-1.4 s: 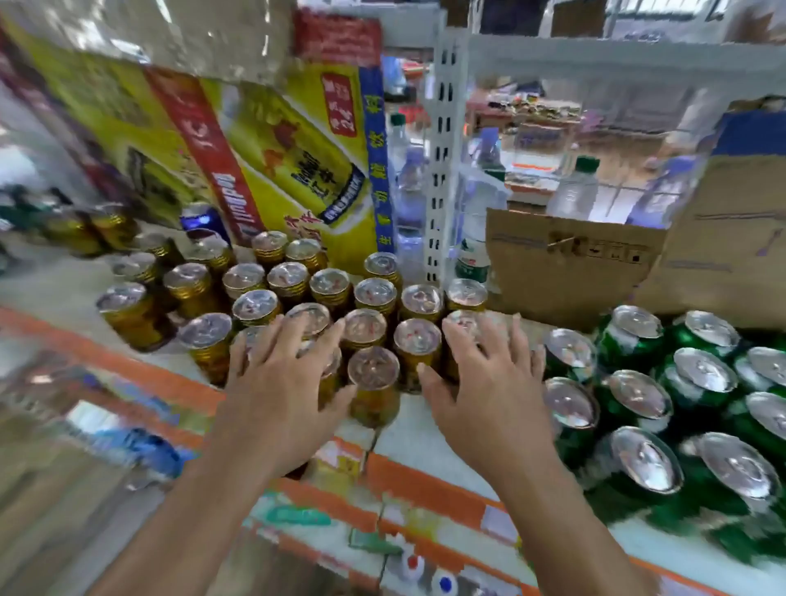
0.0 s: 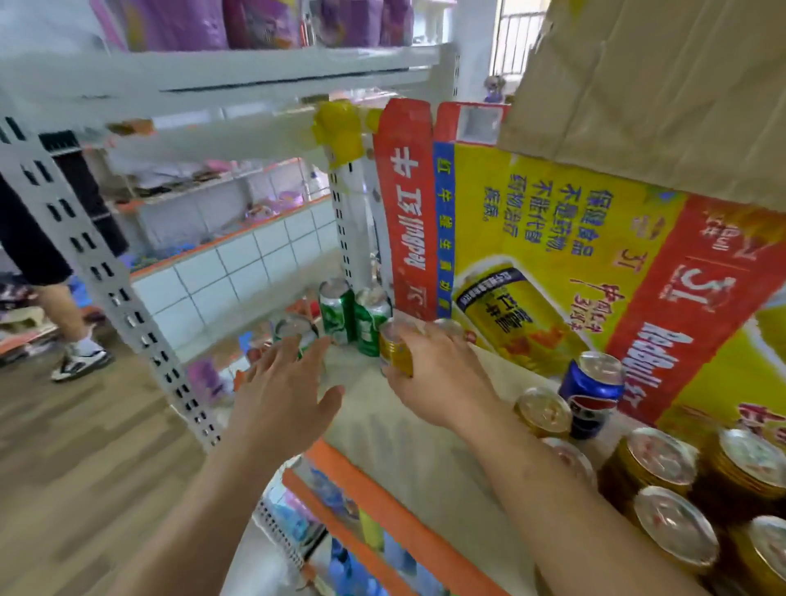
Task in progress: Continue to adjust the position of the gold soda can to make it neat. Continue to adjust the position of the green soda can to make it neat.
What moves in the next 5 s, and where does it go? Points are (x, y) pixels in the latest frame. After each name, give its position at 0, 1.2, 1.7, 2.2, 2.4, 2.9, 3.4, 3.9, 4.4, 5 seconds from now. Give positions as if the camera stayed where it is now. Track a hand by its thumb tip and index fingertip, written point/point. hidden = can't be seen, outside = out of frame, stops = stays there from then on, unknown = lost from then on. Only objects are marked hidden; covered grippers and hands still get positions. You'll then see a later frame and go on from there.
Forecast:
green soda can: (372, 322) (409, 331) outside hidden hidden hidden outside outside hidden hidden
green soda can: (338, 311) (328, 337) (526, 588) hidden hidden hidden hidden outside outside hidden
left hand: (342, 378)/(326, 325) (343, 328)/(355, 299) outside/(598, 510) unknown
right hand: (386, 364)/(394, 332) (424, 314)/(451, 315) outside unknown

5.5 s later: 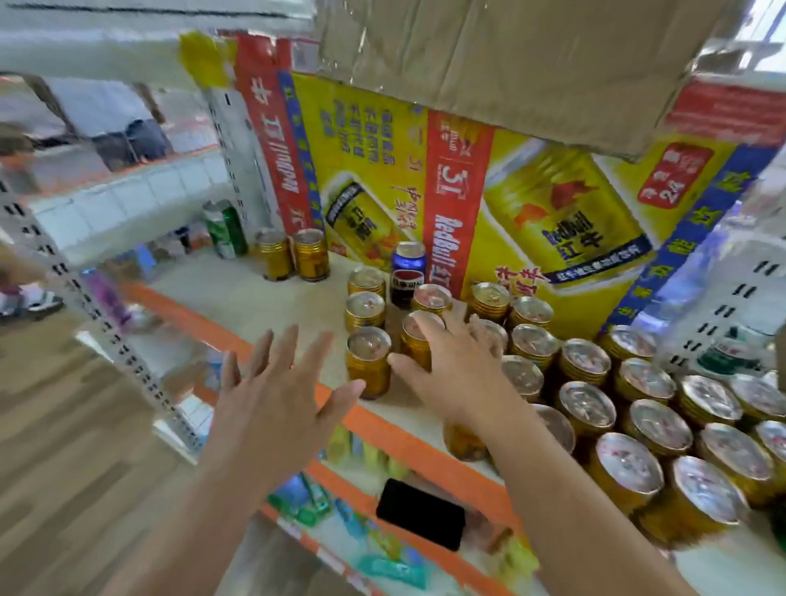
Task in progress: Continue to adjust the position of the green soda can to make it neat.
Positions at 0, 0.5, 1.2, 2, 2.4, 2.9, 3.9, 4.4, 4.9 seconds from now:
green soda can: (225, 230) (225, 230) (231, 227) (241, 221) (321, 345) (620, 570) outside outside outside
blue Pepsi can: (408, 273) (397, 259) (330, 217) (311, 279) (422, 419) outside outside outside outside
left hand: (359, 379)/(331, 325) (315, 267)/(305, 236) (254, 225)/(247, 191) (248, 202)/(271, 183) (336, 329)/(376, 302) outside/(731, 525) outside outside outside
right hand: (392, 349)/(413, 307) (368, 251)/(398, 228) (301, 206)/(315, 180) (289, 239)/(308, 225) (407, 370)/(448, 370) outside unknown

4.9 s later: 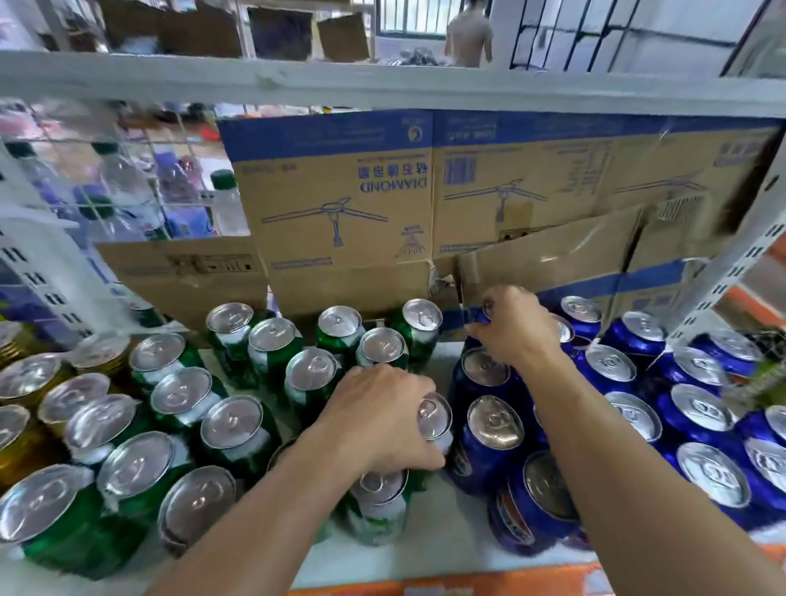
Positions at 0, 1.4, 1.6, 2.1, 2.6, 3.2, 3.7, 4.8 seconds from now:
blue Pepsi can: (488, 316) (494, 331) stops
blue Pepsi can: (727, 354) (727, 354) (727, 354) (727, 354) (727, 354) (723, 355) (712, 348) (683, 325)
left hand: (442, 447)/(421, 406) (291, 395)/(294, 347) (284, 381)/(291, 353) (350, 395)/(359, 359) (580, 372)/(575, 334) (660, 346)/(643, 308) (676, 338)/(643, 317) (687, 339)/(643, 319)
right hand: (469, 323)/(482, 306) (368, 411)/(356, 408) (351, 411)/(329, 401) (386, 389)/(388, 357) (594, 343)/(588, 330) (699, 347)/(691, 315) (697, 368)/(687, 324) (670, 330)/(676, 299)

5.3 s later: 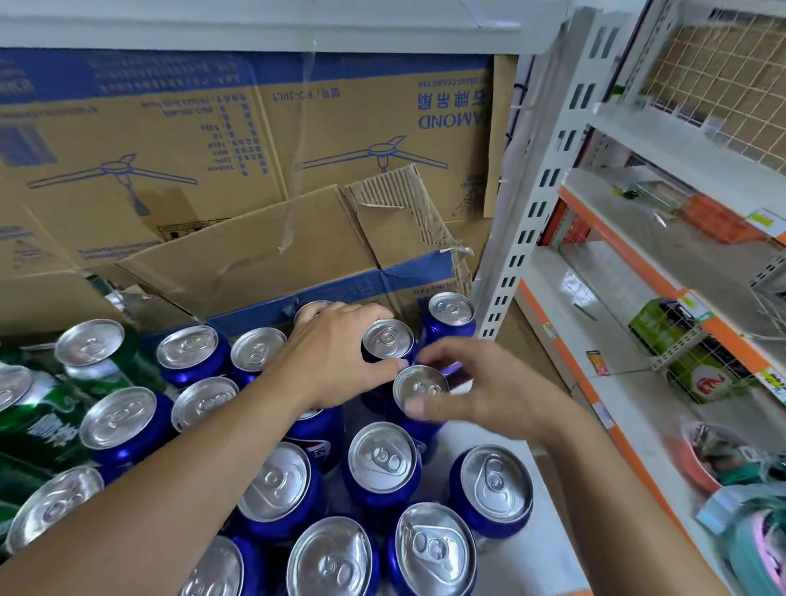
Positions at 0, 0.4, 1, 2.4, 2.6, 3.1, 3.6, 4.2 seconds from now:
blue Pepsi can: (420, 403) (445, 395) (459, 387) (465, 384) (461, 387) (469, 389) stops
blue Pepsi can: (490, 494) (490, 494) (490, 494) (490, 494) (490, 494) (492, 511) (490, 503) (488, 451)
left hand: (409, 359)/(395, 326) (406, 359)/(394, 326) (405, 357)/(394, 330) (412, 358)/(396, 327) (412, 361)/(395, 329) (410, 359)/(394, 325) outside/(460, 505) (488, 585)/(470, 496)
right hand: (403, 407)/(410, 366) (436, 395)/(437, 364) (444, 386)/(467, 340) (454, 384)/(474, 337) (447, 385)/(472, 340) (469, 450)/(479, 439) (474, 529)/(489, 453) (472, 463)/(485, 409)

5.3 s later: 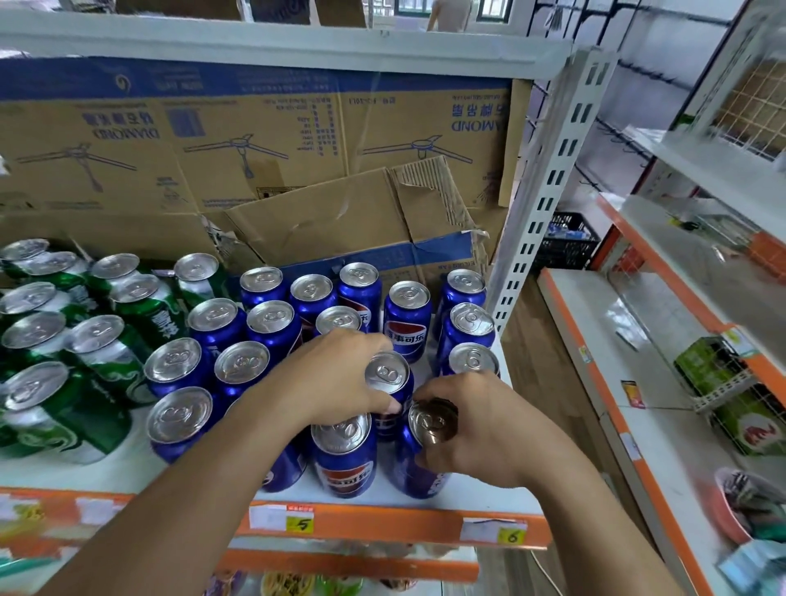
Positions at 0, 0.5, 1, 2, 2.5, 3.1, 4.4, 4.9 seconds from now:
blue Pepsi can: (468, 331) (468, 331) (468, 331) (468, 331) (468, 331) (460, 328) (442, 302) (442, 302)
blue Pepsi can: (426, 447) (427, 459) (425, 453) (466, 454) (469, 449) stops
blue Pepsi can: (407, 318) (407, 318) (407, 318) (407, 318) (407, 318) (407, 318) (410, 297) (408, 300)
left hand: (402, 402)/(397, 353) (400, 387)/(395, 337) (401, 381)/(390, 327) (406, 389)/(390, 340) (408, 388)/(392, 345) (408, 394)/(386, 357) (371, 319)/(370, 291) (372, 325)/(364, 294)
right hand: (419, 454)/(416, 418) (387, 441)/(423, 399) (390, 448)/(416, 408) (459, 459)/(457, 421) (472, 451)/(466, 425) (439, 330)/(432, 314) (407, 291)/(404, 263) (405, 291)/(399, 266)

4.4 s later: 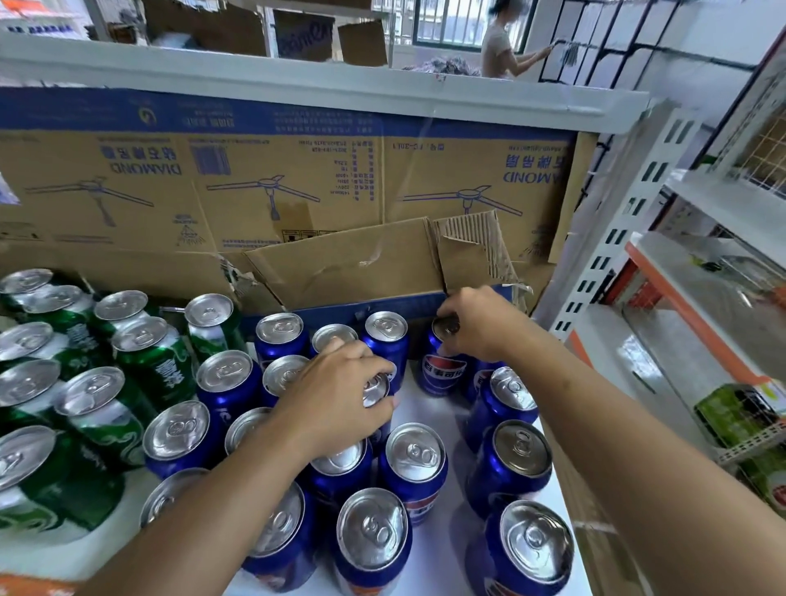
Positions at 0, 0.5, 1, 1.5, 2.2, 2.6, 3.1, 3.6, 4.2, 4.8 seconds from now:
blue Pepsi can: (413, 469) (413, 469) (413, 471) (436, 412) (440, 403) (443, 407) (446, 384) stops
blue Pepsi can: (373, 403) (373, 403) (372, 400) (373, 410) (373, 408) (372, 411) (366, 412) (421, 444) (443, 465) (444, 464)
left hand: (402, 386)/(400, 350) (404, 393)/(394, 353) (399, 397)/(388, 357) (400, 396)/(390, 357) (401, 397)/(392, 359) (376, 364)/(378, 351) (365, 480)/(353, 398) (356, 468)/(344, 400) (366, 464)/(348, 397) (367, 465)/(350, 399)
right hand: (439, 348)/(435, 314) (437, 348)/(430, 317) (423, 474)/(404, 418) (434, 407)/(438, 376) (440, 396)/(437, 362) (426, 386)/(431, 350) (362, 419)/(364, 391) (416, 428)/(409, 381) (447, 465)/(409, 407) (440, 462)/(421, 393)

